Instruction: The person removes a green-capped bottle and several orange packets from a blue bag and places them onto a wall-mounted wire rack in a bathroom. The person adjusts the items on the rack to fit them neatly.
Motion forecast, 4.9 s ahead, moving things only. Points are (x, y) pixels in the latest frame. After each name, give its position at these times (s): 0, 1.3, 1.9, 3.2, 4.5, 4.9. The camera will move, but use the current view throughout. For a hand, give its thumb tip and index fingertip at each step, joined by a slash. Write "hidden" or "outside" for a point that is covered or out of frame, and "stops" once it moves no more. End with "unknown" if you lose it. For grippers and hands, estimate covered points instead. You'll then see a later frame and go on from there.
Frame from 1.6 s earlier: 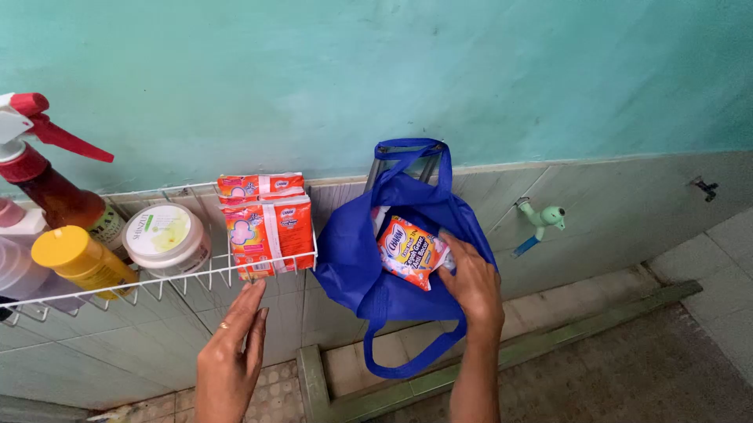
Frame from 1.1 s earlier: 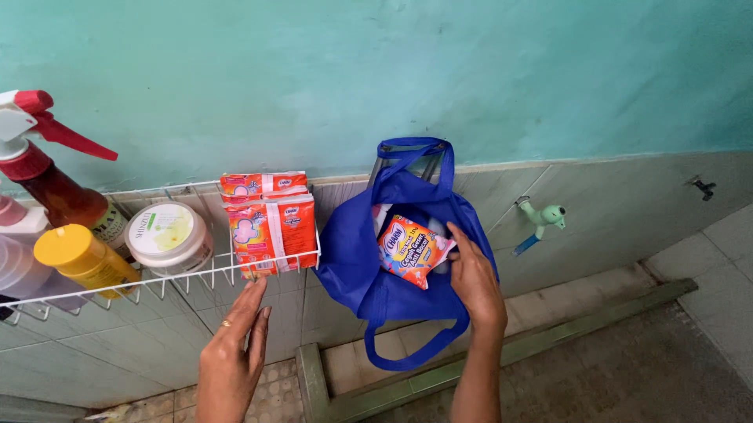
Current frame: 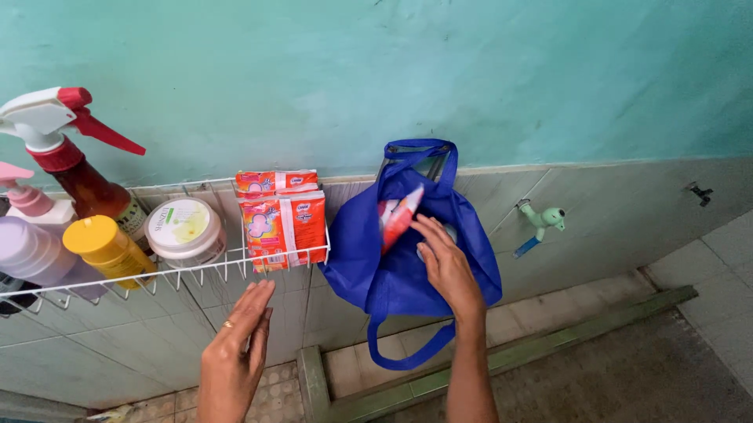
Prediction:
white bottle with green cap: (447, 233) (447, 233) (440, 240) (451, 253) (364, 244) (301, 248)
left hand: (267, 321)/(273, 287) (262, 327)/(273, 294) (260, 327)/(269, 296) (298, 294)/(298, 254) (321, 269)/(312, 216) (303, 263)/(297, 217)
right hand: (421, 245)/(411, 223) (417, 262)/(419, 252) (418, 254)/(421, 251) (473, 273)/(481, 261) (408, 278)/(417, 247) (362, 278)/(366, 247)

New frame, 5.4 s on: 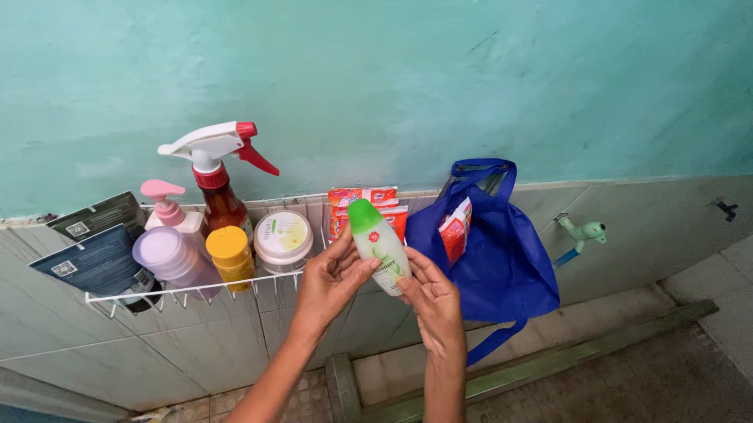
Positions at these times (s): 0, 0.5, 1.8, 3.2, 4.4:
white bottle with green cap: (380, 247) (358, 248) (341, 242) (336, 242) (343, 260)
left hand: (376, 267)/(355, 220) (359, 262)/(334, 217) (334, 293)/(323, 243) (319, 284)/(309, 237) (322, 306)/(321, 274)
right hand: (398, 280)/(402, 249) (394, 270)/(388, 249) (341, 276)/(351, 247) (341, 262)/(349, 237) (345, 275)/(345, 242)

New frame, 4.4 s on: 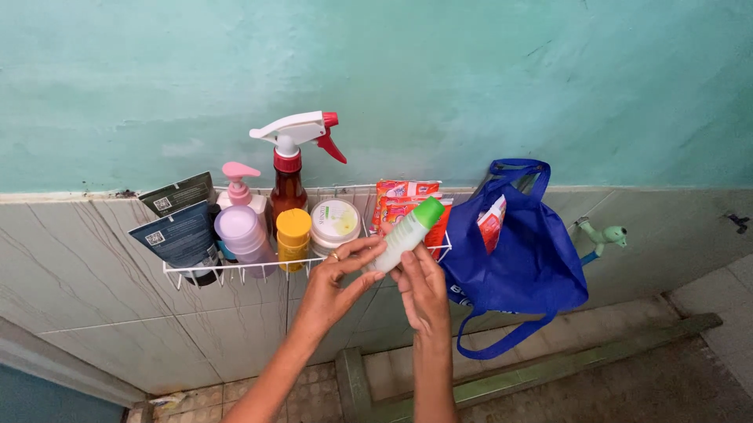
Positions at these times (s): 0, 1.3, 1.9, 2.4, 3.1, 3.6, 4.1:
white bottle with green cap: (404, 236) (403, 247) (395, 247) (398, 249) (402, 252) (403, 242) (404, 232)
left hand: (386, 277)/(388, 247) (389, 283)/(381, 241) (375, 282)/(363, 245) (378, 285)/(367, 249) (381, 284)/(370, 249) (377, 274)/(365, 242) (365, 262)/(366, 234)
right hand: (404, 250)/(401, 221) (404, 257)/(409, 233) (408, 253)/(412, 227) (410, 252)/(416, 225) (405, 258)/(417, 234) (418, 245)/(424, 220) (420, 237)/(432, 207)

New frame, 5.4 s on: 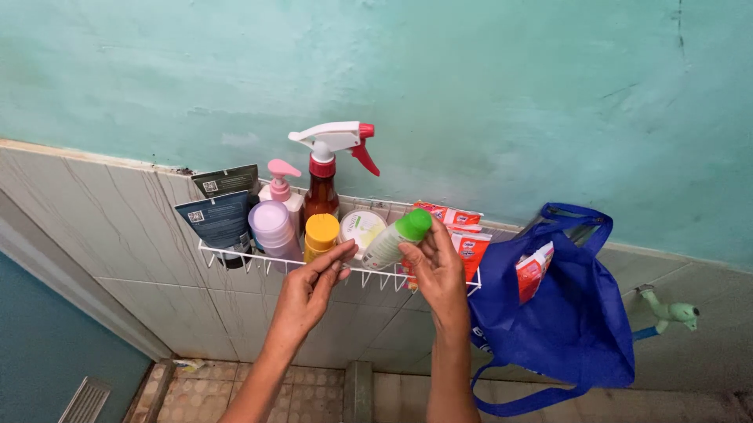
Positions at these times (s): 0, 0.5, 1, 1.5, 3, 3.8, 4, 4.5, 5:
white bottle with green cap: (394, 240) (399, 239) (384, 245) (381, 244) (399, 242) (396, 247) (397, 247) (402, 245) (410, 241)
left hand: (337, 263)/(352, 238) (340, 261)/(356, 236) (345, 261)/(359, 236) (350, 263)/(365, 241) (370, 266)/(384, 242) (370, 262)/(384, 241) (371, 260)/(385, 237) (385, 256)/(392, 235) (377, 250)/(386, 226)
right hand: (403, 248)/(422, 210) (408, 246)/(421, 206) (388, 258)/(395, 218) (386, 258)/(395, 216) (404, 246)/(405, 215) (407, 246)/(406, 214) (404, 250)/(405, 218) (406, 246)/(405, 220) (416, 240)/(422, 215)

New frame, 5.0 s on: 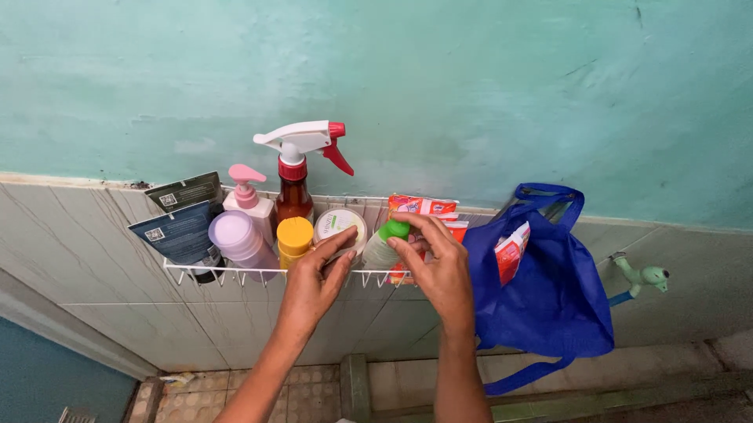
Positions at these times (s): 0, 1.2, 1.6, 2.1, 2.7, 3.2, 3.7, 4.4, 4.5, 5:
white bottle with green cap: (385, 243) (384, 198) (378, 200) (375, 208) stops
left hand: (352, 255)/(359, 229) (346, 256)/(350, 225) (345, 255)/(350, 224) (345, 254)/(351, 227) (348, 256)/(353, 227) (345, 255)/(351, 227) (347, 255)/(352, 226) (342, 257)/(350, 231) (337, 257)/(347, 233) (345, 269)/(355, 246)
right hand: (391, 241)/(395, 215) (393, 191)/(400, 165) (382, 193)/(385, 167) (379, 199)/(378, 176) (378, 200)/(372, 174) (383, 197)/(375, 174) (397, 196)/(391, 170) (435, 216)/(423, 206) (432, 223)/(422, 213) (448, 245)/(437, 235)

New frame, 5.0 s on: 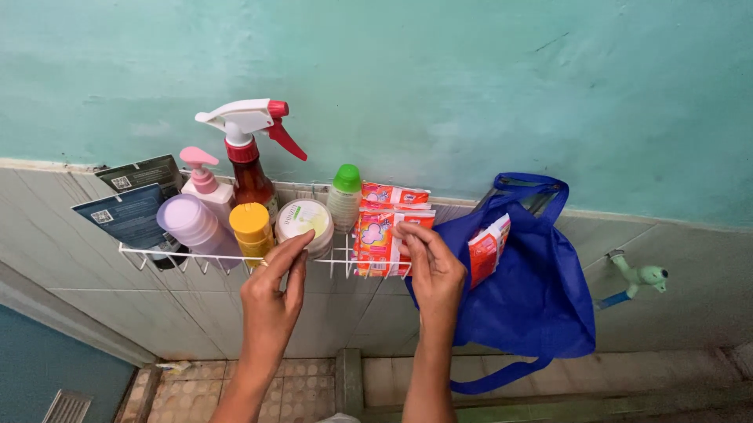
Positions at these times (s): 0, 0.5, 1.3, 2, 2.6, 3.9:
lavender bottle: (198, 230) (198, 230) (198, 230) (198, 230) (198, 230) (226, 224)
left hand: (301, 259)/(311, 235) (302, 271)/(309, 245) (315, 288)/(314, 257) (255, 295)/(237, 269) (197, 281)/(144, 259) (217, 247)/(185, 209)
right hand: (413, 238)/(403, 227) (413, 256)/(403, 248) (401, 276)/(391, 262) (403, 282)/(395, 264) (388, 273)/(379, 258) (364, 266)/(357, 252)

